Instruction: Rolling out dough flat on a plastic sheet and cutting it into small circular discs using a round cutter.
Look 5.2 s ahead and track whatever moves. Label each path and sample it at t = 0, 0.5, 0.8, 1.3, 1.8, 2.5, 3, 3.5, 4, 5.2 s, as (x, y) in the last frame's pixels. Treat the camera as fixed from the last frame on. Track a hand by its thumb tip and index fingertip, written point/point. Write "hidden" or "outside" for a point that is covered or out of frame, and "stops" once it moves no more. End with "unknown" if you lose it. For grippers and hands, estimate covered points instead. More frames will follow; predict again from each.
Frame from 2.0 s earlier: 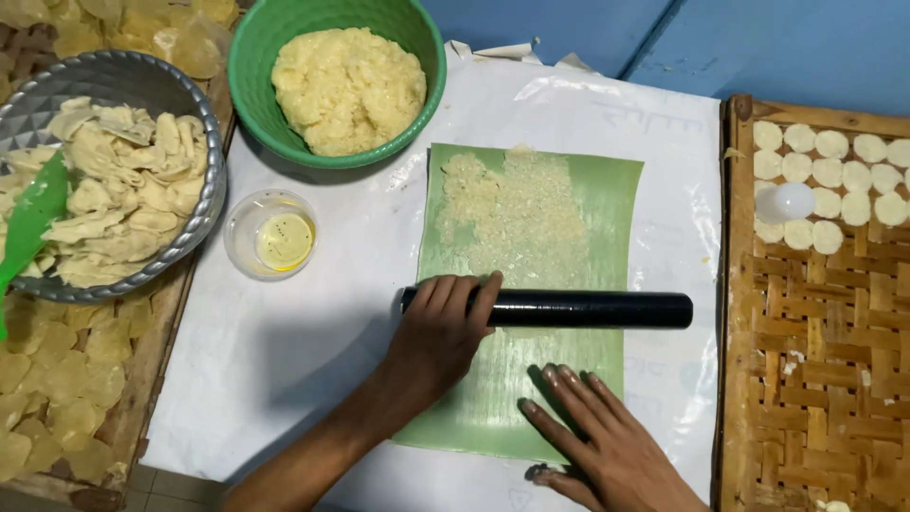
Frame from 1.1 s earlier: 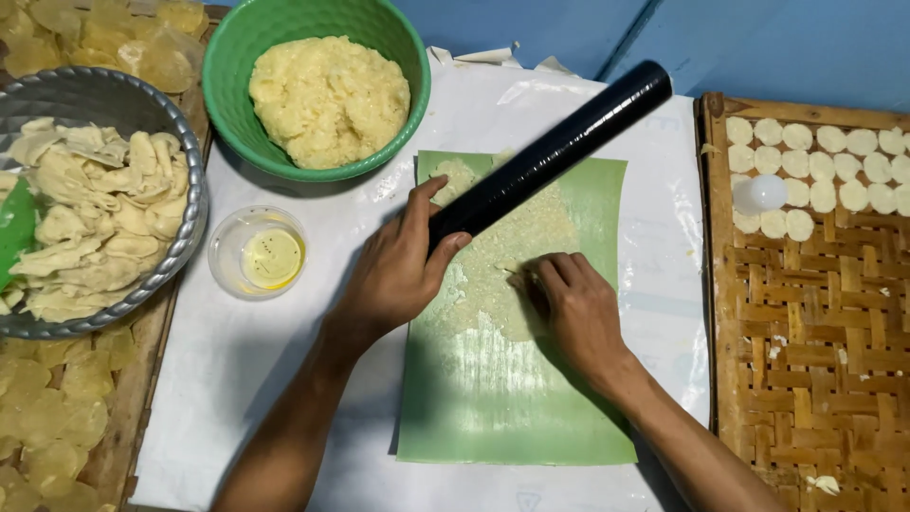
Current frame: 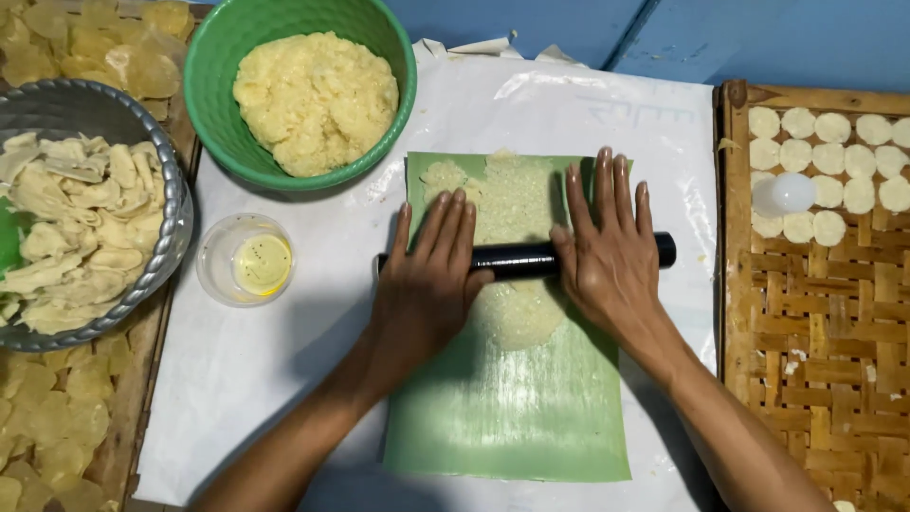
black rolling pin: (526, 259) (525, 250) (527, 227) (524, 287) (530, 291) (529, 258) (526, 255) (527, 313) (522, 218) (467, 121)
translucent round cutter: (785, 193) (785, 193) (785, 193) (785, 193) (785, 193) (785, 193) (785, 193) (785, 193) (785, 193) (526, 218)
left hand: (498, 272)/(472, 205) (505, 258)/(471, 194) (498, 205)/(470, 144) (493, 358)/(474, 295) (505, 269)/(469, 203) (511, 226)/(468, 161) (510, 247)/(472, 172) (515, 398)/(490, 322) (469, 275)/(446, 219) (444, 195)/(439, 177)
right hand: (552, 225)/(570, 164) (552, 227)/(564, 168) (552, 183)/(574, 122) (553, 339)/(559, 276) (561, 265)/(577, 203) (559, 217)/(573, 160) (551, 223)/(571, 161) (551, 378)/(577, 301) (613, 462)/(578, 415) (517, 240)/(549, 204)

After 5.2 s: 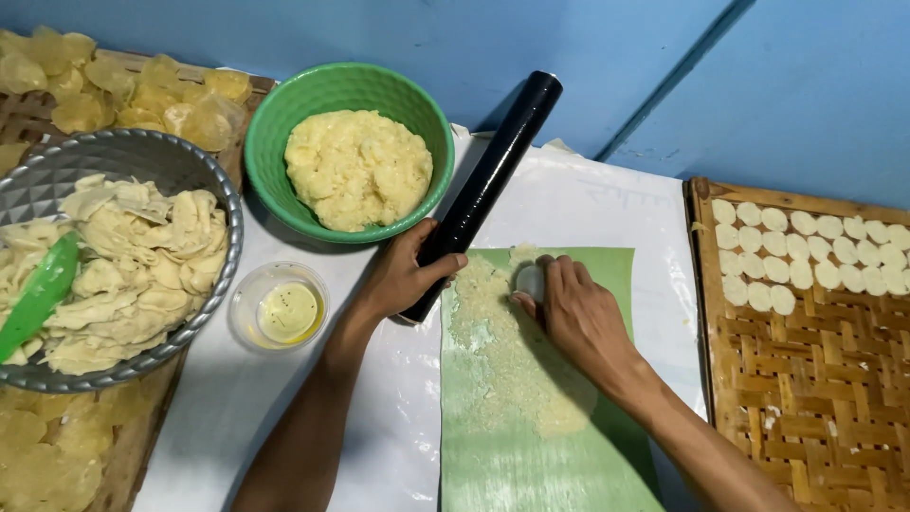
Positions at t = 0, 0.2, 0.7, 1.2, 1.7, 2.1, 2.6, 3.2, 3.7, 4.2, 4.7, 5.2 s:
black rolling pin: (481, 195) (480, 196) (489, 200) (483, 198) (491, 196) (488, 200) (494, 198) (492, 198) (496, 198) stops
translucent round cutter: (530, 280) (519, 270) (521, 268) (563, 279) (556, 269) (536, 315) (530, 302) (574, 317) (569, 307) (533, 356) (531, 343) (572, 355)
left hand: (457, 257)/(450, 241) (454, 256)/(449, 238) (459, 259)/(455, 244) (460, 259)/(457, 242) (464, 258)/(459, 242) (463, 258)/(458, 245) (469, 262)/(462, 246) (465, 264)/(460, 246) (466, 263)/(459, 246) (475, 261)/(457, 258) stops
right hand: (519, 301)/(546, 270) (504, 290)/(535, 267) (509, 287)/(530, 269) (555, 295)/(574, 271) (543, 280)/(566, 264) (527, 333)/(542, 306) (515, 317)/(544, 298) (566, 334)/(585, 312) (549, 312)/(580, 306) (520, 374)/(540, 342) (510, 351)/(539, 337) (562, 372)/(580, 346)

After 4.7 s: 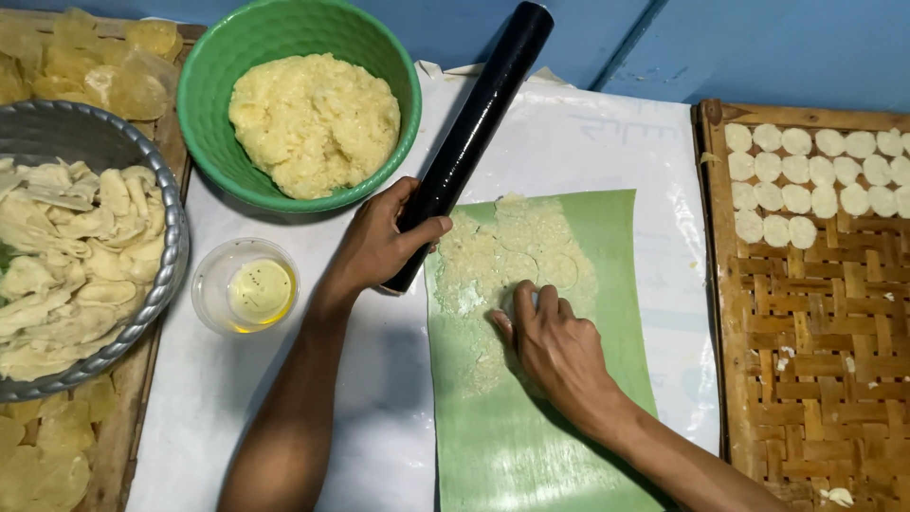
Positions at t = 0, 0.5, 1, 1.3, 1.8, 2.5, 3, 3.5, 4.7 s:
black rolling pin: (468, 146) (466, 150) (463, 147) (464, 145) (464, 146) (460, 139) (389, 195) (366, 216) (366, 216)
green plastic sheet: (540, 347) (540, 347) (540, 347) (540, 347) (540, 347) (540, 347) (540, 347) (536, 342) (579, 337)
translucent round cutter: (515, 303) (561, 312) (560, 304) (532, 351) (560, 337) (584, 325) hidden hidden hidden
flattened dough sheet: (509, 292) (509, 292) (509, 292) (509, 292) (509, 292) (509, 292) (509, 292) (524, 285) (582, 277)
left hand: (448, 221)/(423, 218) (449, 225)/(426, 222) (444, 229)/(434, 210) (450, 221)/(429, 219) (451, 221)/(428, 219) (451, 219)/(430, 214) (401, 279)/(363, 230) (452, 289)/(425, 245) (531, 267)/(518, 249)
right hand: (493, 313)/(525, 296) (550, 330)/(571, 300) (536, 325)/(562, 299) (518, 371)/(540, 336) (555, 349)/(569, 322) (585, 334)/(595, 319) (627, 226)/(635, 176) (673, 213)/(670, 198) (666, 298)/(670, 284)

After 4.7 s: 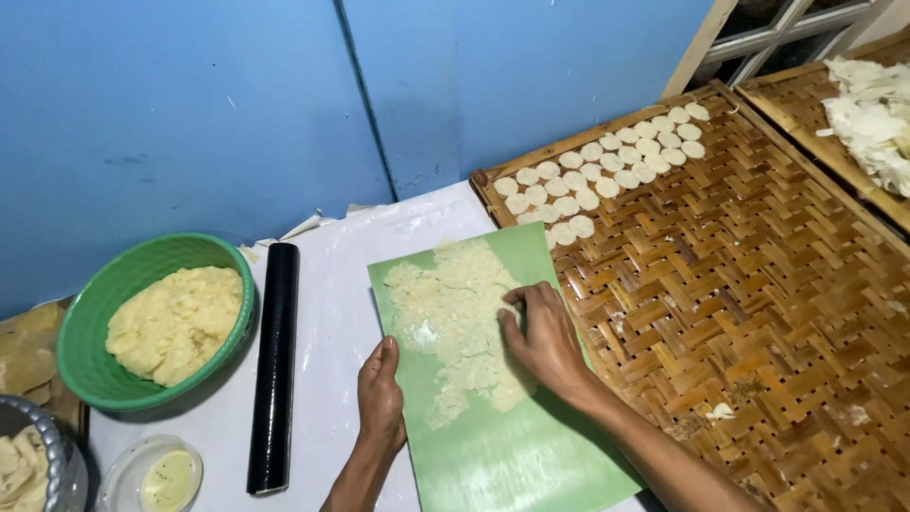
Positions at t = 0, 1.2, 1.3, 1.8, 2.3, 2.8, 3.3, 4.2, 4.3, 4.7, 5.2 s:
small dough disc: (512, 299) (598, 237) (606, 221) (607, 213) stops
small dough disc: hidden hidden hidden hidden hidden hidden (514, 340) (593, 258) (607, 228) (626, 202) (631, 198)
left hand: (391, 340)/(393, 332) (390, 346)/(394, 373) stops
right hand: (506, 311)/(509, 298) (603, 239)/(608, 225) (610, 224)/(612, 204) (622, 221)/(615, 208) (529, 349)/(522, 325) (520, 352)/(517, 342) (517, 341)/(516, 335) (607, 254)/(604, 248) (617, 223)/(619, 216) (632, 199)/(638, 186) (633, 207)/(648, 175)

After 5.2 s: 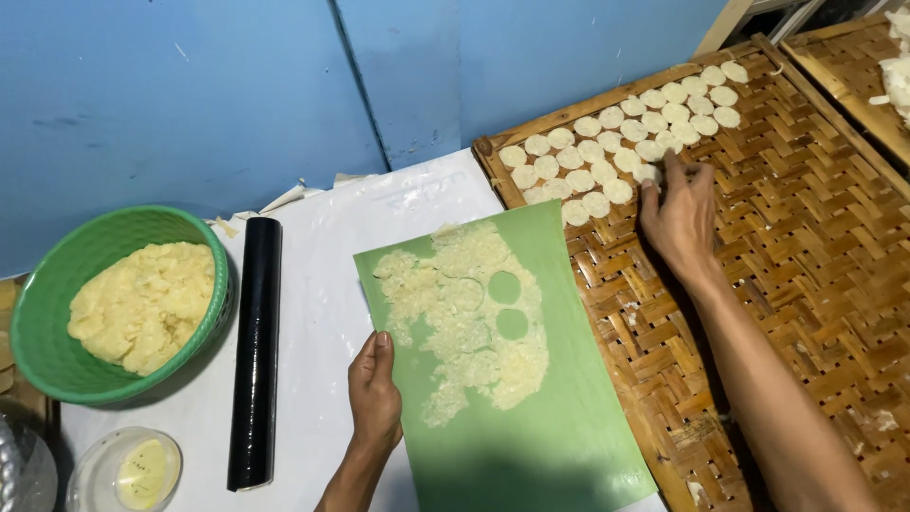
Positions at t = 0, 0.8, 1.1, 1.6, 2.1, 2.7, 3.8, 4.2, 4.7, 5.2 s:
small dough disc: hidden (465, 298) (476, 290) (525, 291) (604, 238) (676, 164) stops
small dough disc: hidden hidden hidden hidden hidden hidden (488, 255) (491, 254) (619, 226) (697, 151)
left hand: (383, 334)/(385, 367) (386, 334)/(388, 369) (386, 337)/(388, 369) (385, 334)/(386, 368) (382, 332)/(384, 365) (383, 332)/(397, 347) (390, 335)/(389, 370) (388, 335)/(388, 368) (385, 331)/(389, 361) (378, 334)/(399, 333)
right hand: (650, 186)/(669, 151) (473, 313)/(475, 299) (495, 285)/(490, 270) (537, 292)/(530, 281) (620, 228)/(614, 225) (687, 162)/(696, 148) (502, 267)/(509, 248) (507, 256)/(514, 248) (629, 225)/(632, 221) (706, 154)/(711, 142)

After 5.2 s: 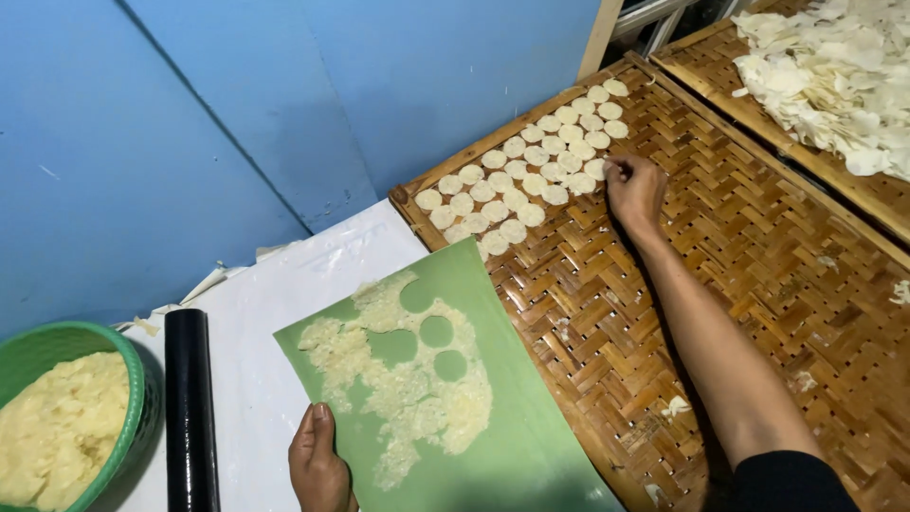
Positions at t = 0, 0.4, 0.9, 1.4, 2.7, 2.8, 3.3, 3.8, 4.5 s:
flattened dough sheet: (404, 373) (410, 366) (411, 374) (407, 379) (413, 386) (416, 385) (411, 396) (410, 395) (416, 390)
small dough disc: hidden hidden hidden (380, 312) (425, 288) (424, 315) (396, 413) (391, 408) (534, 242)
left hand: (319, 406)/(343, 399) (324, 401)/(342, 414) (325, 403)/(333, 436) (330, 406)/(351, 425) (334, 409)/(349, 437) (336, 415)/(320, 398) (387, 421)/(376, 402) (383, 419)/(377, 408) (367, 415)/(369, 407)
right hand: (610, 168)/(611, 157) (625, 161)/(618, 180) (575, 167)/(581, 150) (385, 345)/(389, 325) (435, 282)/(424, 266) (432, 309)/(413, 292) (383, 409)/(368, 405) (384, 402)/(371, 396) (549, 248)/(543, 241)

